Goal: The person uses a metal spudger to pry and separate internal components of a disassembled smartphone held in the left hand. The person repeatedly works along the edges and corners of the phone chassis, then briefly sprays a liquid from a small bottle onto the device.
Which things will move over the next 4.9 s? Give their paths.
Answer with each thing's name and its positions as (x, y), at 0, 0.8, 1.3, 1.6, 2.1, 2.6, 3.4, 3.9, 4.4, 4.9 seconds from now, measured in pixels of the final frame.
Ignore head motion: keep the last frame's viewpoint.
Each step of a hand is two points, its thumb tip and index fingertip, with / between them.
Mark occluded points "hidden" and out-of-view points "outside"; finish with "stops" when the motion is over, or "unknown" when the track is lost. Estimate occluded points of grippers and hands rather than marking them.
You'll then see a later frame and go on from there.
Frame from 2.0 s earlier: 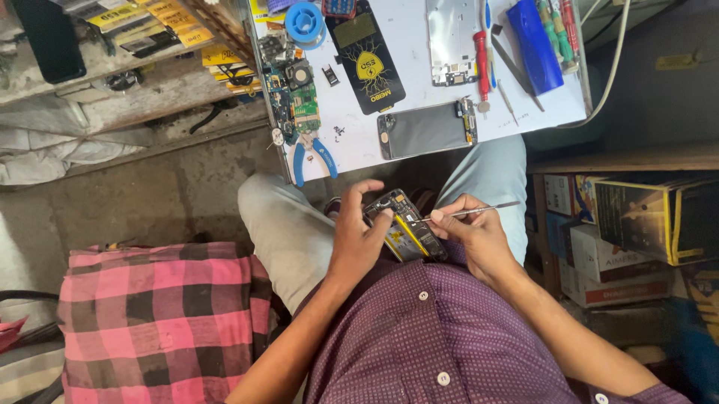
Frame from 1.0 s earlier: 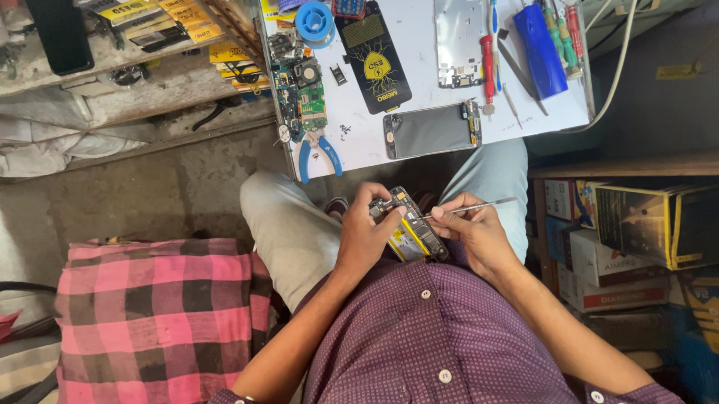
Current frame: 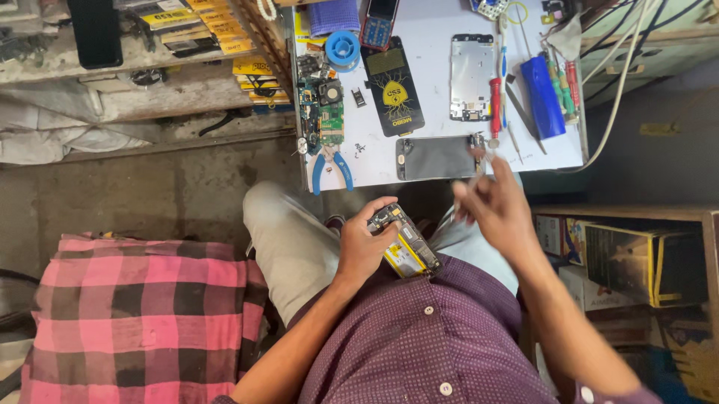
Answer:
thin metal spudger: (472, 186) (432, 72) stops
black card with yellow shield logo: (393, 89) (408, 73) (428, 65) (439, 71) (515, 68) (444, 189) (514, 259) (496, 230) (449, 210) (449, 211)
left hand: (397, 224)/(396, 200) (380, 217)/(375, 192) (379, 215)/(372, 192) (380, 213)/(375, 188) (394, 212)/(391, 187) (391, 201)/(403, 191) (390, 201)/(396, 189) (393, 202)/(399, 191) stops
right hand: (457, 187)/(470, 154) (380, 89)/(393, 55) (409, 70)/(425, 20) (427, 74)/(447, 14) (501, 108)/(508, 82) (437, 221)/(442, 213) (538, 243)/(557, 189) (468, 263)/(467, 247) (429, 224)/(435, 213) (427, 222)/(430, 209)

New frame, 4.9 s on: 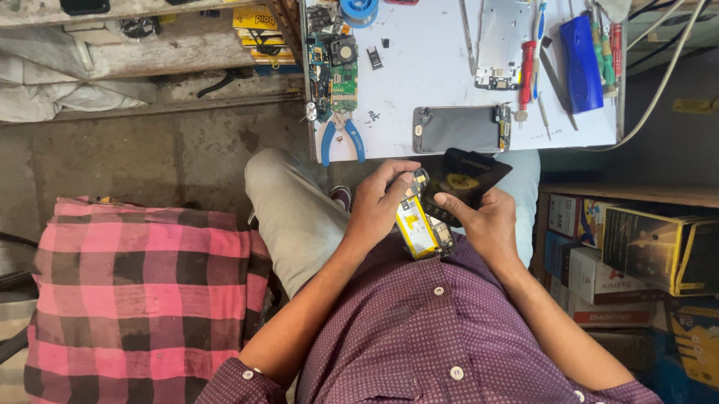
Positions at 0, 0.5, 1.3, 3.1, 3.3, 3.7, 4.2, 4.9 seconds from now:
opened smartphone with yellow-edged battery: (419, 217) (420, 215) (416, 215) (402, 151) (404, 141) (423, 132) (440, 146) (447, 160)
black card with yellow shield logo: (462, 187) (474, 185) (469, 191) (418, 69) (422, 59) (457, 51) (480, 71) (489, 85)
clear spray bottle: hidden hidden hidden outside outside (506, 159) (511, 168) (527, 177)
left hand: (408, 176)/(416, 165) (409, 175)/(425, 179) (387, 170)/(437, 183) (341, 101)/(381, 84) (347, 91)/(391, 80) (372, 72)/(408, 78) (402, 93)/(443, 91) (413, 102)/(465, 103)
right hand: (439, 199)/(442, 185) (448, 206)/(445, 201) (439, 204)/(441, 195) unknown

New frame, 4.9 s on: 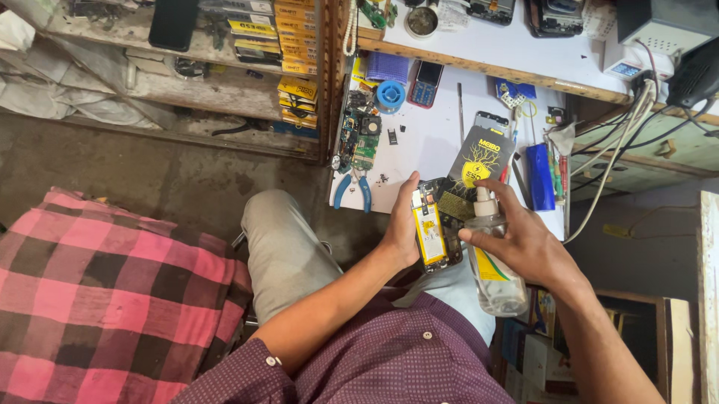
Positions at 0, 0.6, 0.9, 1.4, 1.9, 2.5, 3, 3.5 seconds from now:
black card with yellow shield logo: (474, 175) (475, 182) (479, 184) (479, 185) (477, 186) (483, 187) (487, 188) (477, 185)
clear spray bottle: (495, 256) (519, 263) (511, 269) (509, 272) (508, 270) (507, 280) (504, 280) (497, 277)
left hand: (414, 174)/(454, 185) (417, 178)/(454, 190) (421, 180)/(459, 193) (420, 182)/(459, 196) (418, 182)/(456, 194) (421, 185)/(460, 197) (425, 185)/(465, 197) (413, 188)/(449, 201)
right hand: (464, 237)/(483, 185) (512, 226)/(494, 177) (499, 218)/(485, 194) (497, 216)/(485, 197) (522, 234)/(504, 185) (511, 218)/(490, 197) (507, 214)/(487, 199) (512, 222)/(503, 178)

